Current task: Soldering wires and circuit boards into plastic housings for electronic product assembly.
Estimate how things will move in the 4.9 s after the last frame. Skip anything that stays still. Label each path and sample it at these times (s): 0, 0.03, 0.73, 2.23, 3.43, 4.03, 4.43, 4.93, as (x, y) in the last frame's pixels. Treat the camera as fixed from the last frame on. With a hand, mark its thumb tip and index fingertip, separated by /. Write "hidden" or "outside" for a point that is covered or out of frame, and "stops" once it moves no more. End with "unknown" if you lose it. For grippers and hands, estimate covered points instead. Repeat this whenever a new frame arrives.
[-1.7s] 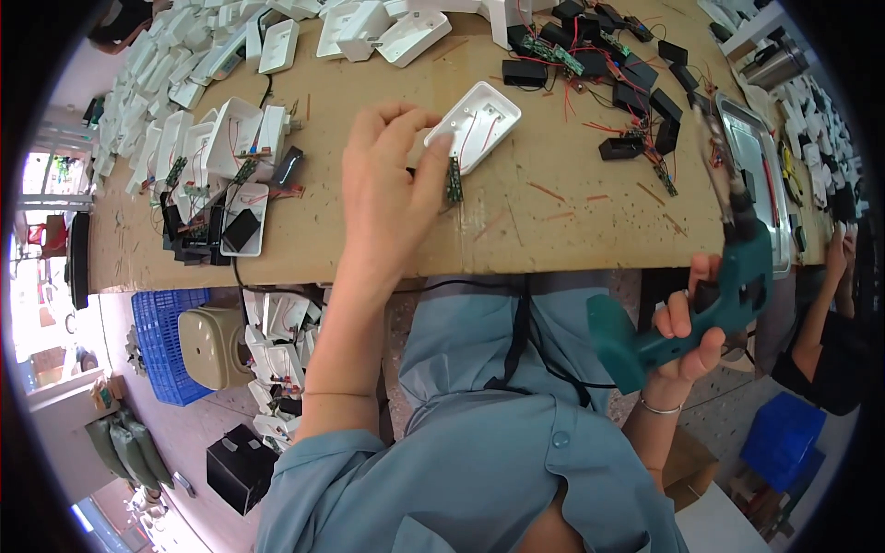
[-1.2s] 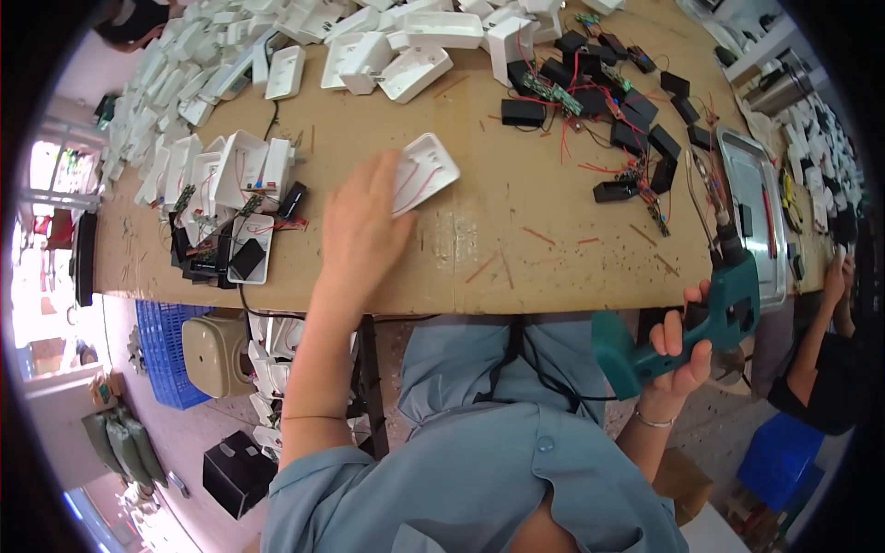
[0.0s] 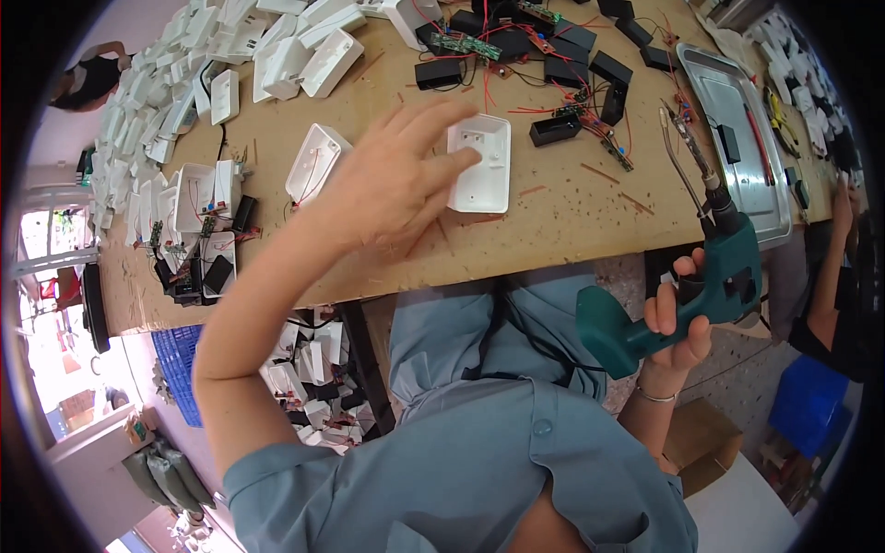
teal soldering gun: (722, 276) (721, 279) (723, 286) (717, 258) (620, 188) (710, 289) (717, 299) (632, 239)
white plastic housing: (480, 163) (482, 163) (518, 183) (509, 186) stops
black box with wired circuit board: (555, 130) (555, 130) (555, 130) (409, 156) (387, 224) (395, 228) (398, 229) (396, 235)
left hand: (447, 189)/(463, 162) (454, 196)/(471, 163) (510, 204)/(518, 157) (399, 148)/(393, 124) (490, 242)/(493, 229) (512, 239)/(516, 231) (514, 244)/(518, 238) (509, 289)/(513, 285)
right hand: (704, 326)/(696, 242) (705, 328)/(697, 244) (703, 333)/(697, 253) (704, 309)/(685, 228) (620, 219)/(581, 161) (662, 339)/(685, 257) (662, 348)/(687, 266) (562, 299)/(597, 213)

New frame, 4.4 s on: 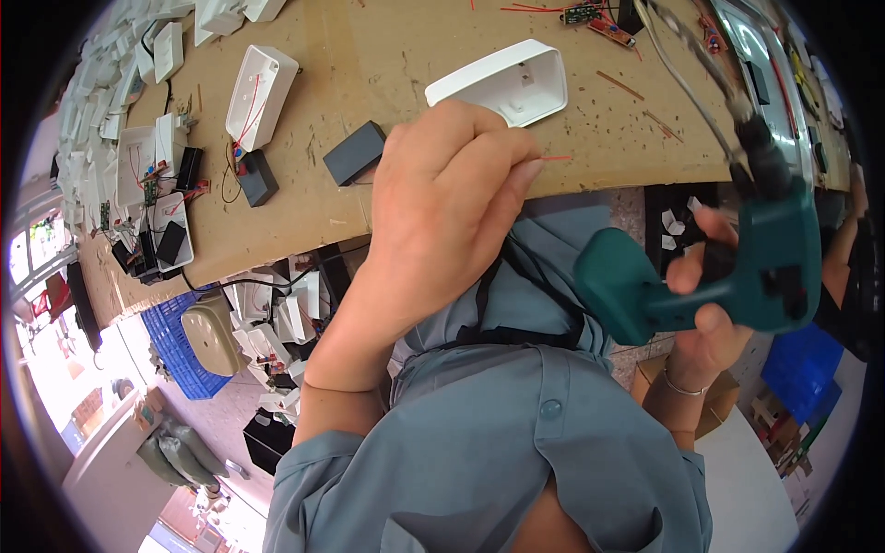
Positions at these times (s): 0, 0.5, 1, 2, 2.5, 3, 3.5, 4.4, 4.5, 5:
teal soldering gun: (767, 256) (687, 164) (700, 200) (698, 244) (698, 231) (696, 227) (696, 224) (697, 230) stops
left hand: (515, 164)/(521, 156) (512, 225)/(518, 219) (510, 236)/(514, 225) (495, 98)/(489, 103) (500, 96)/(493, 97) stops
right hand: (705, 309)/(730, 209) (589, 241)/(634, 125) (583, 274)/(633, 177) (647, 288)/(670, 215) (649, 275)/(673, 204) (648, 273)/(670, 204) (649, 270)/(667, 207) (645, 277)/(663, 222) (644, 278)/(662, 223) (645, 281)/(668, 208)

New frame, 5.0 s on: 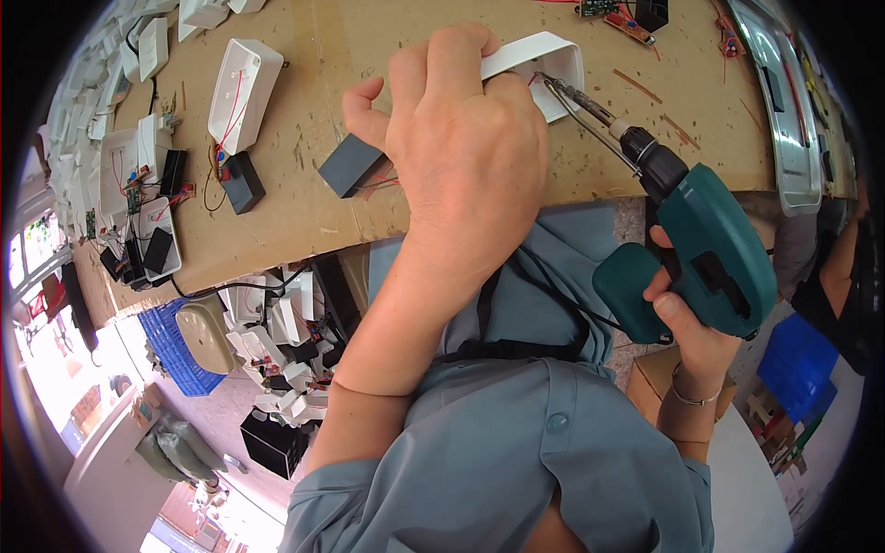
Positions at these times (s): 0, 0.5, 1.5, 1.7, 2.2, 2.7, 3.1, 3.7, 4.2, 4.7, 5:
teal soldering gun: (714, 249) (713, 247) (745, 280) (741, 280) (745, 279) (724, 265) (714, 229) (708, 199) (707, 159) (741, 178) (750, 267)
white plastic housing: (526, 71) (519, 78) (505, 97) (505, 97) (505, 97) (505, 97) (505, 97) (505, 97) (505, 97) (521, 81) (536, 90)
black box with wired circuit board: (350, 166) (349, 165) (348, 162) (348, 162) (365, 172) (390, 178) (389, 172) (380, 156) (396, 173) (368, 183) (366, 179)
right hand: (657, 297)/(684, 221) (655, 299)/(682, 220) (695, 321)/(723, 239) (687, 324)/(714, 240) (692, 332)/(710, 240) (682, 342)/(656, 209) (685, 310)/(639, 198) (689, 269)/(638, 170) (699, 240)/(629, 137) (728, 245)/(679, 142) (711, 337)/(692, 230)

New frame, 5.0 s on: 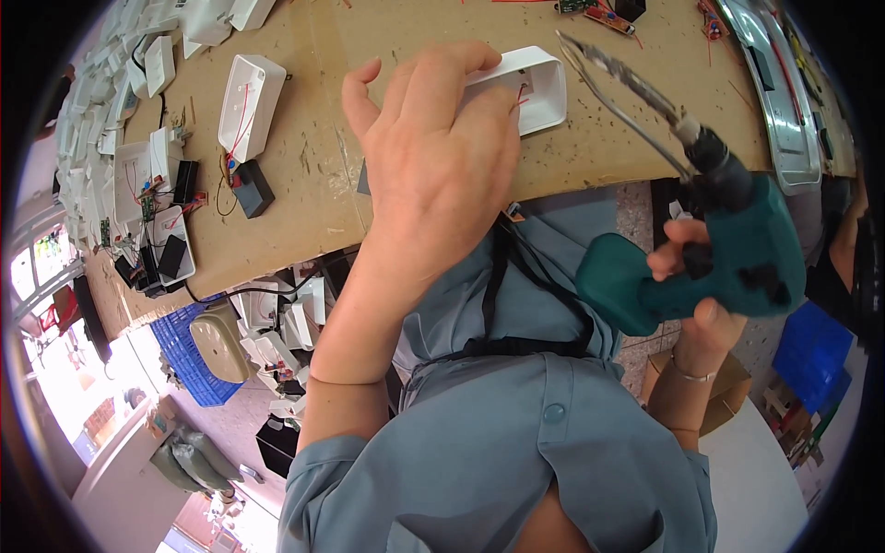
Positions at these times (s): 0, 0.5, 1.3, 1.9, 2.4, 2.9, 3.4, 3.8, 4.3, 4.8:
teal soldering gun: (747, 242) (718, 276) (710, 243) (712, 231) (712, 235) (711, 241) (712, 246) (710, 243) (763, 284) (763, 268)
white plastic housing: (519, 86) (520, 81) (520, 76) (520, 73) (520, 71) (520, 70) (518, 70) (520, 67) (407, 68) (69, 204)
black box with wired circuit board: (365, 177) (373, 172) (382, 170) (381, 171) (382, 170) (383, 170) (382, 169) (385, 165) (407, 181) hidden
left hand: (501, 109)/(501, 96) (494, 88)/(491, 83) stops
right hand: (712, 314)/(688, 211) (669, 321)/(681, 245) (657, 287)/(672, 217) (664, 275)/(678, 221) (661, 281)/(685, 219) (659, 284)/(679, 216) (654, 289)/(673, 245) (656, 286)/(676, 216) (707, 340)/(721, 247) (725, 320)/(731, 229)

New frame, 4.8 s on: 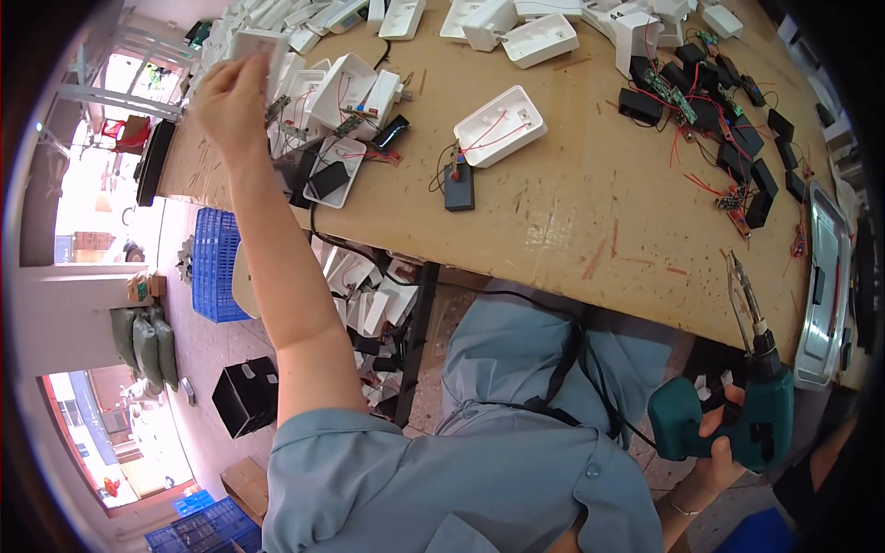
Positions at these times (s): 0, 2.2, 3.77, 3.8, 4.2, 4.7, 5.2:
teal soldering gun: (758, 415) (769, 424) (771, 373) (770, 367) (752, 325) (742, 319) (740, 323)
white plastic housing: (539, 40) (652, 260) (653, 261) (653, 261) (653, 261) (657, 267) (659, 270)
black box with wired circuit board: hidden hidden (596, 133) (596, 133) (573, 119) (570, 132) (570, 136)
left hand: (261, 53)/(258, 56) (677, 257)/(695, 220) (567, 184)/(561, 164) (563, 187)/(558, 161) (626, 205)/(633, 196) (606, 211)/(616, 203) (596, 214)/(602, 204)
right hand: (722, 442)/(746, 386) (736, 442)/(767, 397) (744, 408)/(757, 341) (743, 404)/(753, 333) (732, 362)/(730, 287) (725, 351)/(721, 283) (728, 358)/(721, 289)

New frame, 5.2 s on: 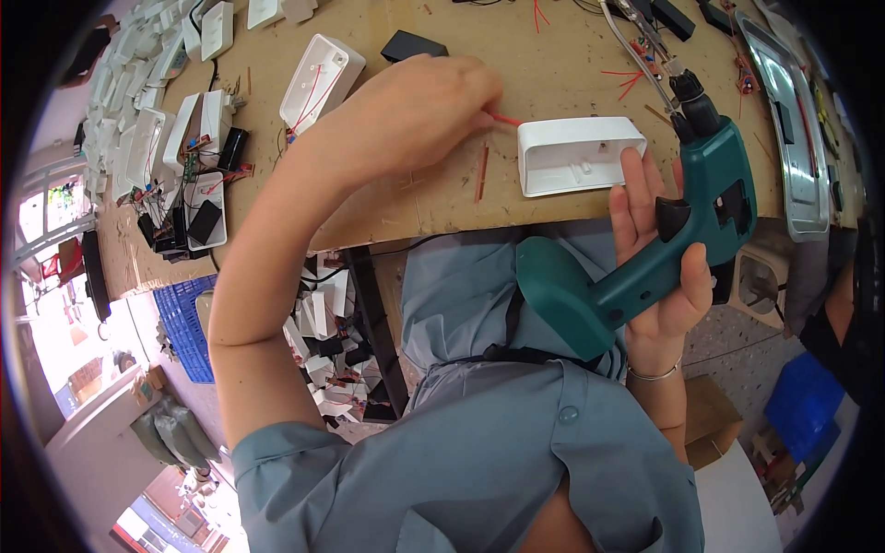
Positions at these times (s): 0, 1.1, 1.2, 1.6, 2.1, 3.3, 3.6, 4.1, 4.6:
teal soldering gun: (712, 194) (687, 188) (690, 189) (760, 295) (718, 355) (695, 313) (693, 314) stops
white plastic housing: (581, 155) (548, 141) (544, 139) (547, 139) (556, 141) (566, 132) stops
black box with wired circuit board: (413, 47) (408, 122) (412, 127) (417, 130) (412, 129) stops
left hand: (478, 119)/(481, 103) (495, 188)/(504, 171) (518, 193)/(524, 179) (540, 195)/(551, 180) (546, 172)/(546, 164) (552, 151)/(554, 143) (551, 153)/(554, 143) (551, 154)/(551, 146) (552, 154)/(545, 151)
right hand: (708, 244)/(672, 155) (681, 236)/(646, 142) (681, 234)/(650, 141) (711, 338)/(730, 241) (660, 381)/(688, 316) (634, 348)/(657, 303) (632, 346)/(652, 311) (630, 355)/(655, 302) (629, 356)/(652, 310)

